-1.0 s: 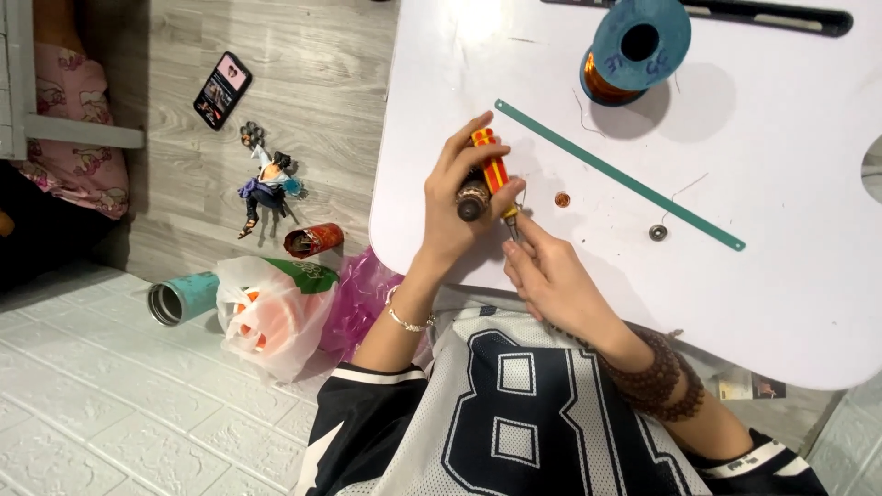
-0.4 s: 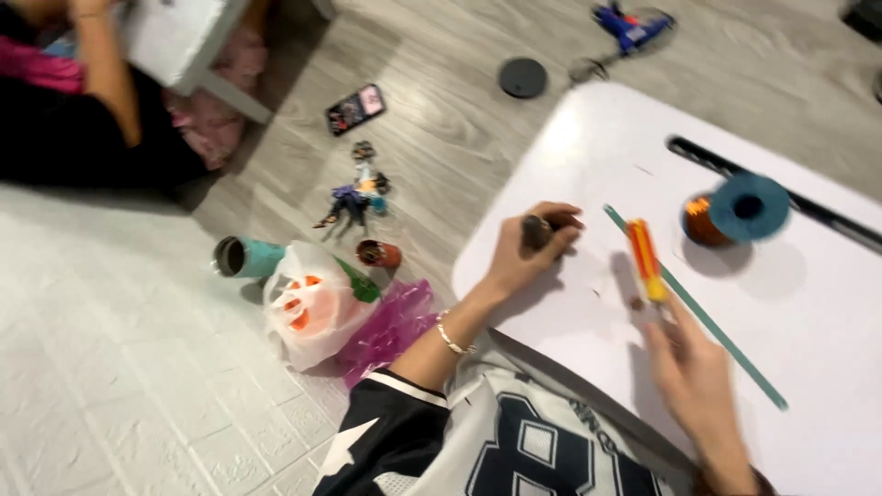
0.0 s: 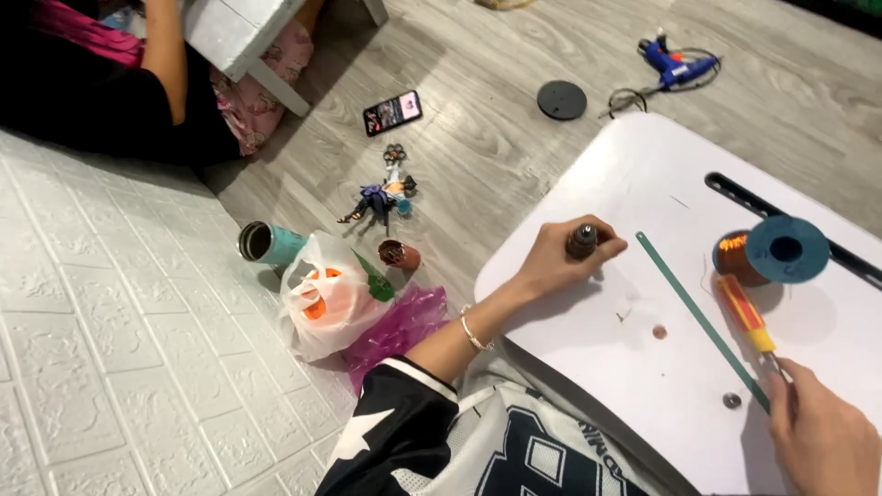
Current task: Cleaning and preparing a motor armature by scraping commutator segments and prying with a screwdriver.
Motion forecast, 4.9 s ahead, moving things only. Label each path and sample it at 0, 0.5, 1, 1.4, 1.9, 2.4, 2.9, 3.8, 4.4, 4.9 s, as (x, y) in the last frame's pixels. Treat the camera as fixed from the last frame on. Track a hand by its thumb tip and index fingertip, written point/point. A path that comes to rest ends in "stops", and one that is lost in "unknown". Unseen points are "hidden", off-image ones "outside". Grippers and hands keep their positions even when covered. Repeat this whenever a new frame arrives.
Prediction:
red and yellow screwdriver: (761, 339) (730, 369) (686, 322) (633, 299) (613, 292) (634, 299) (625, 291) (648, 304) (661, 307) (684, 317)
dark metal motor armature: (582, 241) (600, 260) (612, 266) (622, 265) (592, 254) (616, 256) (602, 250) (624, 259) (633, 264) (655, 258)
blue spool of copper wire: (768, 252) (768, 252) (768, 252) (768, 252) (768, 252) (768, 252) (768, 252) (803, 286) (743, 281) (784, 291)
left hand: (622, 247)/(616, 251) (639, 268)/(628, 267) (653, 268)/(652, 226) (659, 285)/(657, 258) (634, 269)/(627, 259) (655, 276)/(652, 243) (645, 271)/(648, 254) (679, 284)/(680, 245) (669, 314)/(674, 253) (669, 287)/(673, 258)
right hand: (784, 384)/(791, 370) (730, 369)/(785, 376) (684, 343)/(681, 340) (630, 324)/(625, 317) (610, 329)/(616, 308) (629, 338)/(638, 316) (614, 333)/(624, 312) (751, 286)/(850, 257) (692, 286)/(783, 243) (723, 284)/(824, 251)

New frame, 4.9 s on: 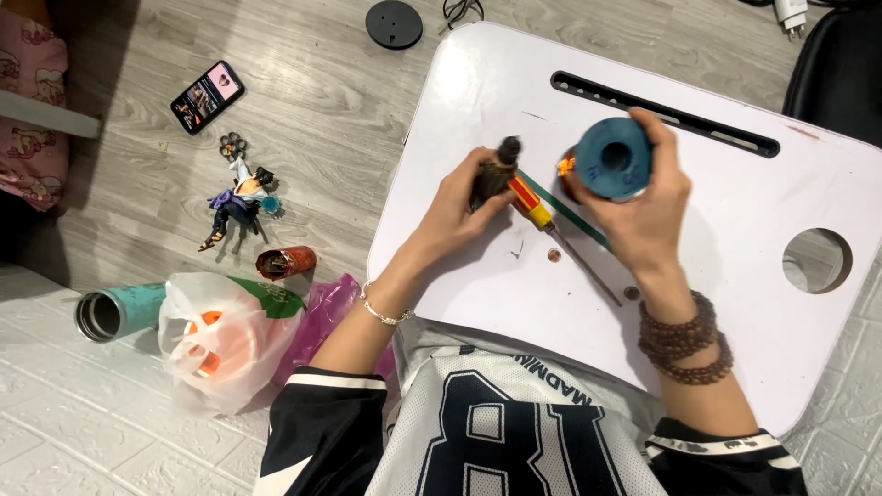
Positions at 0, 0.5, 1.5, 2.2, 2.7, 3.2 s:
dark metal motor armature: (495, 172) (448, 160) (461, 164) (467, 167) (449, 167) (508, 219)
blue spool of copper wire: (606, 163) (627, 171) (532, 174) (537, 176) (626, 179) (660, 190)
left hand: (516, 196)/(510, 166) (476, 169)/(470, 147) (485, 132)/(478, 167) (453, 136)/(484, 155) (424, 132)/(449, 132) (496, 198)/(509, 184)
right hand: (559, 174)/(626, 110) (591, 190)/(652, 115) (498, 190)/(544, 123) (496, 190)/(554, 123) (584, 197)/(643, 128) (615, 226)/(723, 135)

